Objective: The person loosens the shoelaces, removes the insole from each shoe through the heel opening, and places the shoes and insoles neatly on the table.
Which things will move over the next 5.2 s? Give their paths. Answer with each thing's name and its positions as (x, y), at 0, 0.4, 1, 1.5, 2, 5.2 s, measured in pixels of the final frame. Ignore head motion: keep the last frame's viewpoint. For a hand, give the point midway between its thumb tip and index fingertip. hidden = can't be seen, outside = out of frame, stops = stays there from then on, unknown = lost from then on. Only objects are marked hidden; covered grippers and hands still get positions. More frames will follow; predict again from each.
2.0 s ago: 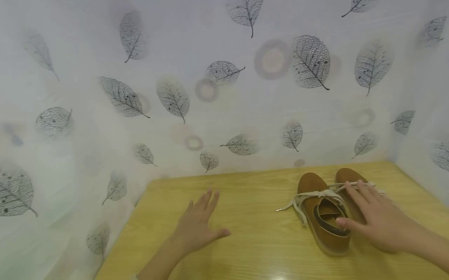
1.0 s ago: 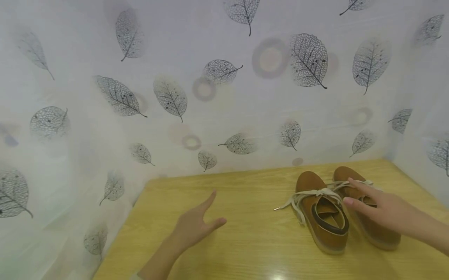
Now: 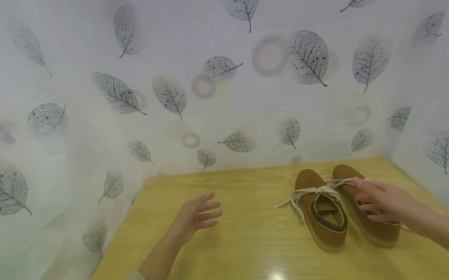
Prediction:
left hand: (212, 195) (214, 199) (220, 202) (230, 207) (244, 213) (310, 211)
right hand: (360, 182) (364, 185) (364, 195) (360, 205) (356, 210) unknown

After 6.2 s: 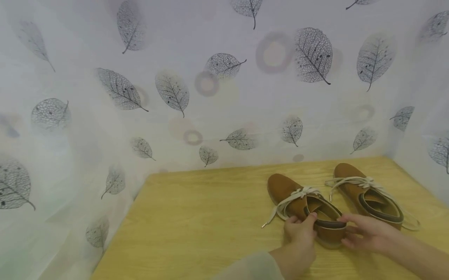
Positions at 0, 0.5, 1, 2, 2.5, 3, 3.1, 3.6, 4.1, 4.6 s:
brown leather shoe: (307, 208) (305, 210) (305, 210) (299, 214) (298, 213) (298, 214) (297, 214) (292, 215) (287, 217) (280, 217)
cream shoelace: (292, 198) (290, 198) (295, 195) (299, 197) (295, 198) (294, 199) (293, 199) (288, 203) (283, 205) (276, 206)
left hand: (306, 215) (305, 213) (306, 199) (309, 204) (302, 206) (300, 209) unknown

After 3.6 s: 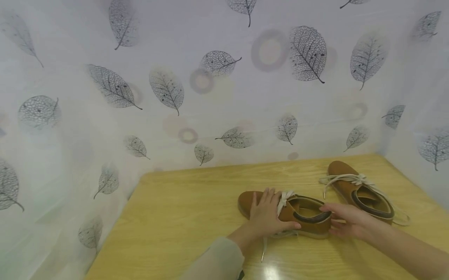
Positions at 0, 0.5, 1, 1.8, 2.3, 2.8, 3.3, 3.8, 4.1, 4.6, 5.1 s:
brown leather shoe: (287, 213) (282, 215) (275, 215) (264, 216) stops
cream shoelace: (283, 201) (278, 203) (271, 204) (261, 207) (258, 210) (253, 212) (249, 215) (247, 216) stops
right hand: (319, 210) (316, 208) (308, 208) (298, 209) stops

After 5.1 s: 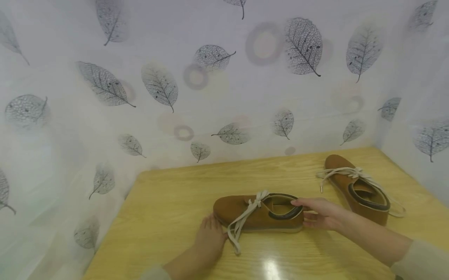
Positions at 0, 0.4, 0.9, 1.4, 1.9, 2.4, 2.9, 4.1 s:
cream shoelace: (243, 215) (242, 216) (241, 216) (243, 212) (243, 209) (243, 209) (245, 209) (242, 206)
left hand: (222, 229) (216, 235) (220, 235) (207, 196) (207, 202) (228, 198) (241, 196) (227, 197)

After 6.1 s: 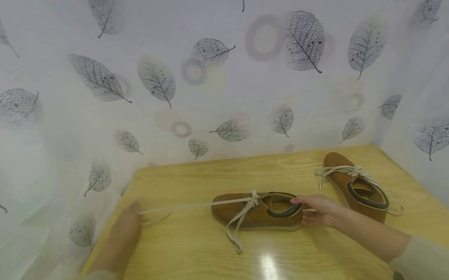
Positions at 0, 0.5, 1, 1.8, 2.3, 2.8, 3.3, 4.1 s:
cream shoelace: (221, 202) (220, 208) (219, 213) stops

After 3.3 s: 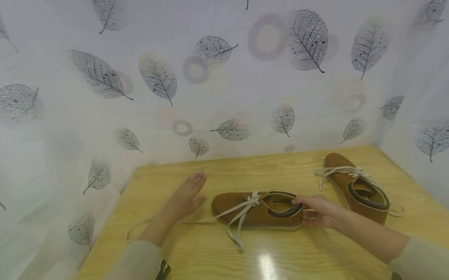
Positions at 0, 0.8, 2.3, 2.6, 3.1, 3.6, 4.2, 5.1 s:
cream shoelace: (220, 215) (220, 215) (232, 211) (229, 213) (221, 210) (214, 215) (209, 207) (209, 216)
left hand: (204, 188) (234, 189) (246, 186) (231, 182) (202, 176) (170, 178) (140, 187) (154, 202)

